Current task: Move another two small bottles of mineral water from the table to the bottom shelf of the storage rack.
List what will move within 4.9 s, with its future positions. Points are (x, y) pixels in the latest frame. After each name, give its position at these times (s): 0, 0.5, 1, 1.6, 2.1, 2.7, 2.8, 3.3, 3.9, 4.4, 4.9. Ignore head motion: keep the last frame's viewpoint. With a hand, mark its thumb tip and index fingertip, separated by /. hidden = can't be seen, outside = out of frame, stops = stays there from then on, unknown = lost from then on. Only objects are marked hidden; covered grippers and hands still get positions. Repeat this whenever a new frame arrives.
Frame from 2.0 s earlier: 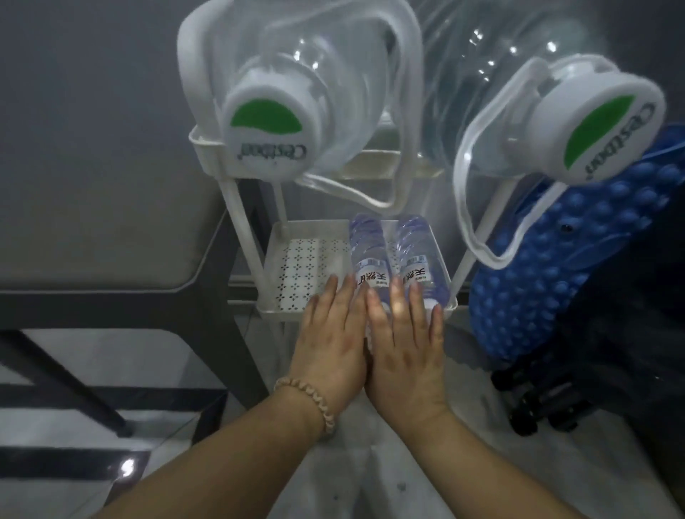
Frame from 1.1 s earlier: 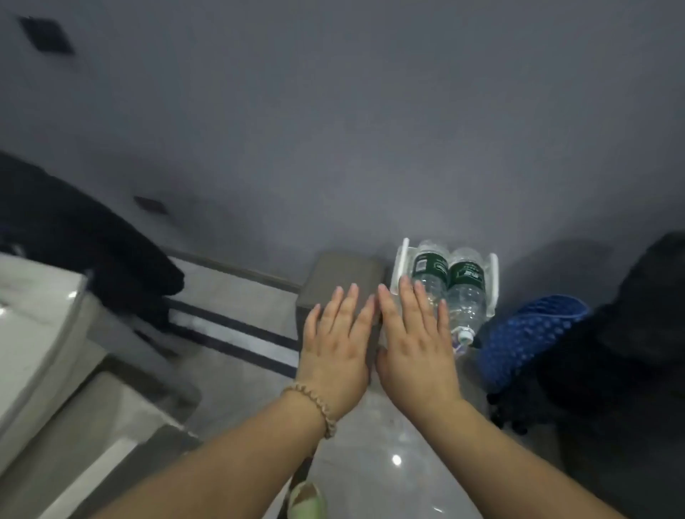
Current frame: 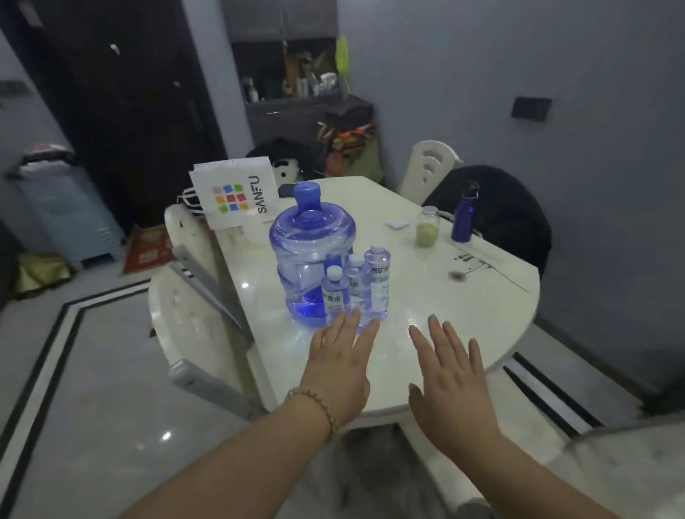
small clear water bottle: (335, 297) (335, 297) (327, 313) (319, 331) (329, 331) (335, 339) (347, 341) outside outside outside outside
small clear water bottle: (356, 286) (356, 286) (346, 304) (359, 348) (363, 340) (370, 360) (385, 360) outside hidden outside outside
left hand: (362, 365)/(373, 311) (346, 296)/(345, 257) (318, 305)/(330, 288) (301, 374)/(323, 351) (329, 386)/(341, 345) (321, 392)/(342, 358) (332, 400)/(353, 362) outside outside outside outside
right hand: (410, 383)/(414, 325) (362, 282)/(354, 248) (339, 316)/(340, 291) (340, 385)/(344, 369) (334, 375)/(351, 348) (343, 409)/(354, 371) (353, 410)/(369, 371) outside unknown

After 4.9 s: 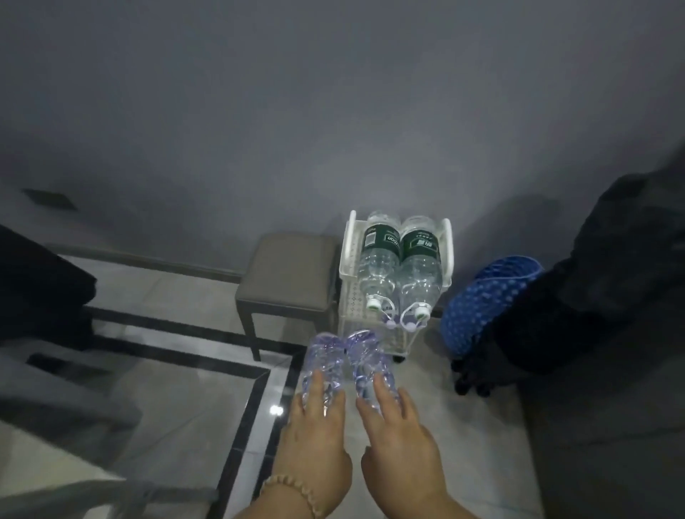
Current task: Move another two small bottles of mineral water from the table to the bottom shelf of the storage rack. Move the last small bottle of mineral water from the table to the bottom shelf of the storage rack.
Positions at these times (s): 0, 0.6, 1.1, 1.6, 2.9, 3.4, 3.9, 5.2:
small clear water bottle: (323, 369) (351, 319) (351, 310) (353, 307) (352, 299) (352, 299) hidden hidden
small clear water bottle: (370, 367) (371, 323) (364, 316) (365, 316) (366, 302) (366, 302) hidden hidden
left hand: (339, 442)/(340, 371) (363, 353)/(362, 325) (362, 343)/(367, 312) (361, 330)/(363, 314) (355, 329)/(356, 307) (276, 331)/(283, 295) (31, 414)/outside unknown
right hand: (369, 489)/(359, 421) (368, 370)/(368, 343) (363, 333)/(363, 317) (366, 333)/(367, 322) (359, 334)/(367, 310) (302, 361)/(308, 304) (132, 417)/(96, 290) unknown

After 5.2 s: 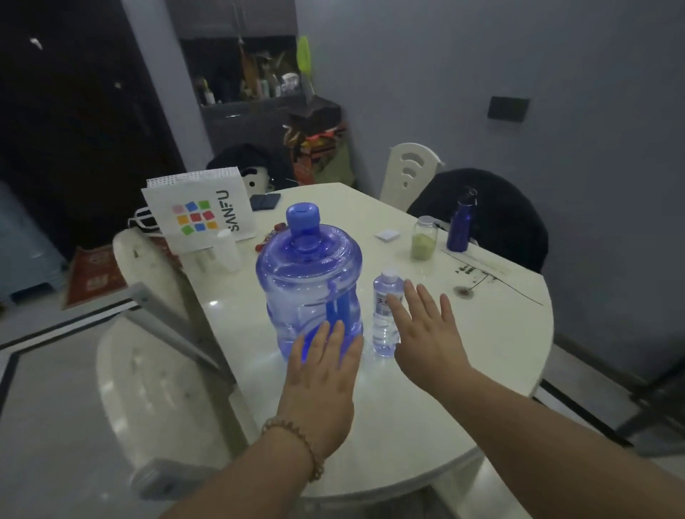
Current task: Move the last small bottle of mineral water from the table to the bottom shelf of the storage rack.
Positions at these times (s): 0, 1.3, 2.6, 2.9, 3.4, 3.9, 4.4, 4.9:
small clear water bottle: (386, 314) (390, 401) outside outside outside outside outside outside
left hand: (345, 372)/(355, 322) (382, 400)/(413, 381) outside outside outside outside outside outside
right hand: (397, 338)/(390, 288) (401, 425)/(417, 391) unknown

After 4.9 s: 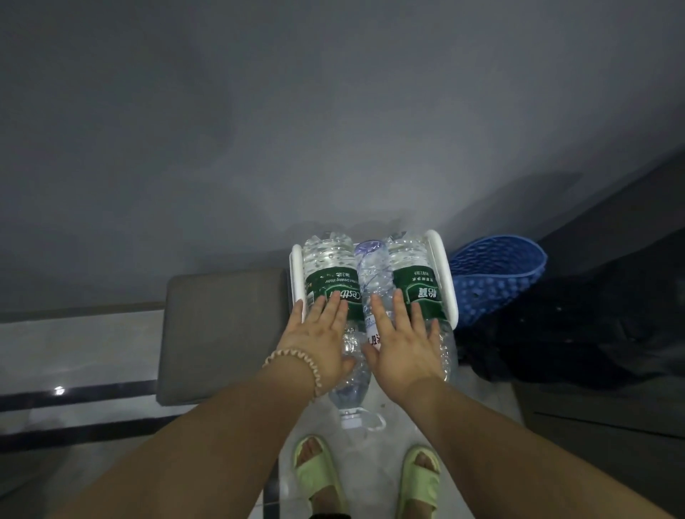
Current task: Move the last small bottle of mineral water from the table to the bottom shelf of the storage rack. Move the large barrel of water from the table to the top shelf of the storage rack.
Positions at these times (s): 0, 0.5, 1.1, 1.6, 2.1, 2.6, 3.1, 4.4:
left hand: (358, 348)/(345, 293) (427, 402)/(399, 328) unknown
right hand: (362, 334)/(380, 288) (418, 403)/(425, 332) unknown

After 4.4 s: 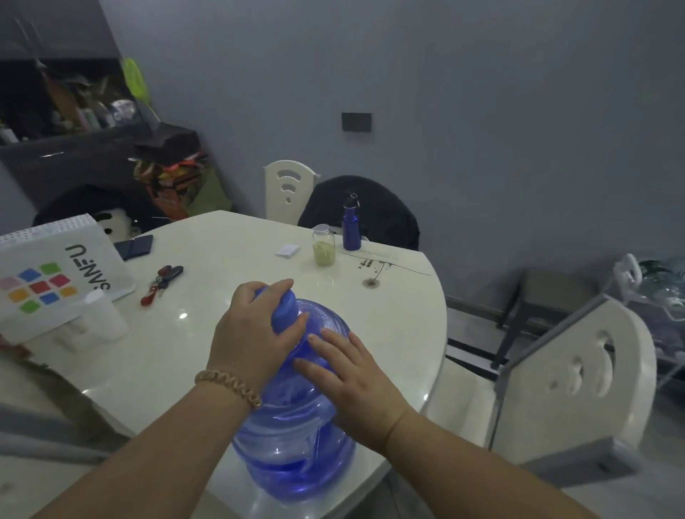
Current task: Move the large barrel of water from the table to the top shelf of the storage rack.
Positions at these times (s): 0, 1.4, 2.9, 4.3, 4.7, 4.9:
large blue water barrel: (294, 407) (318, 415) outside outside outside outside
left hand: (302, 316)/(286, 283) (334, 333)/(333, 304) unknown
right hand: (329, 407)/(295, 359) (337, 398)/(331, 365) unknown

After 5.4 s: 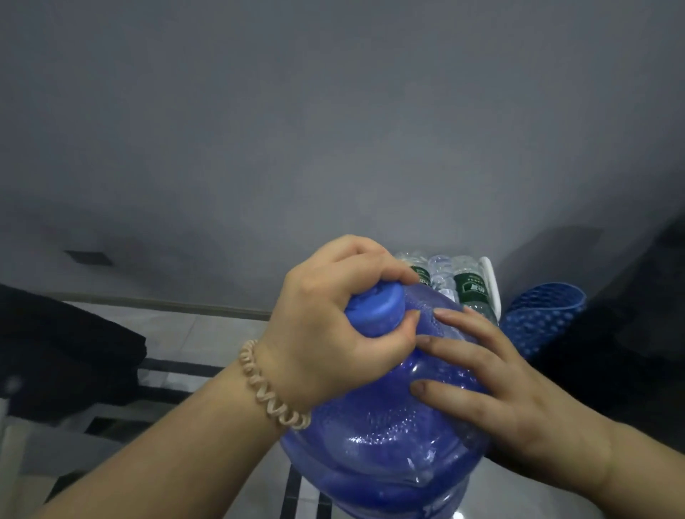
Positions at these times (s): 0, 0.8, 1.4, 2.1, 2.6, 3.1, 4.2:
large blue water barrel: (385, 407) (307, 250) (302, 221) (308, 233) (312, 248) (326, 253) (335, 259)
left hand: (409, 308)/(408, 277) (319, 212)/(317, 197) (308, 189)/(305, 179) (310, 210)/(307, 200) (314, 226)/(311, 218) (330, 235)/(327, 225) (344, 238)/(332, 222)
right hand: (435, 400)/(410, 372) (334, 256)/(322, 249) (325, 226)/(315, 219) (325, 242)/(315, 233) (329, 258)/(319, 249) (344, 260)/(333, 254) (362, 283)/(340, 259)

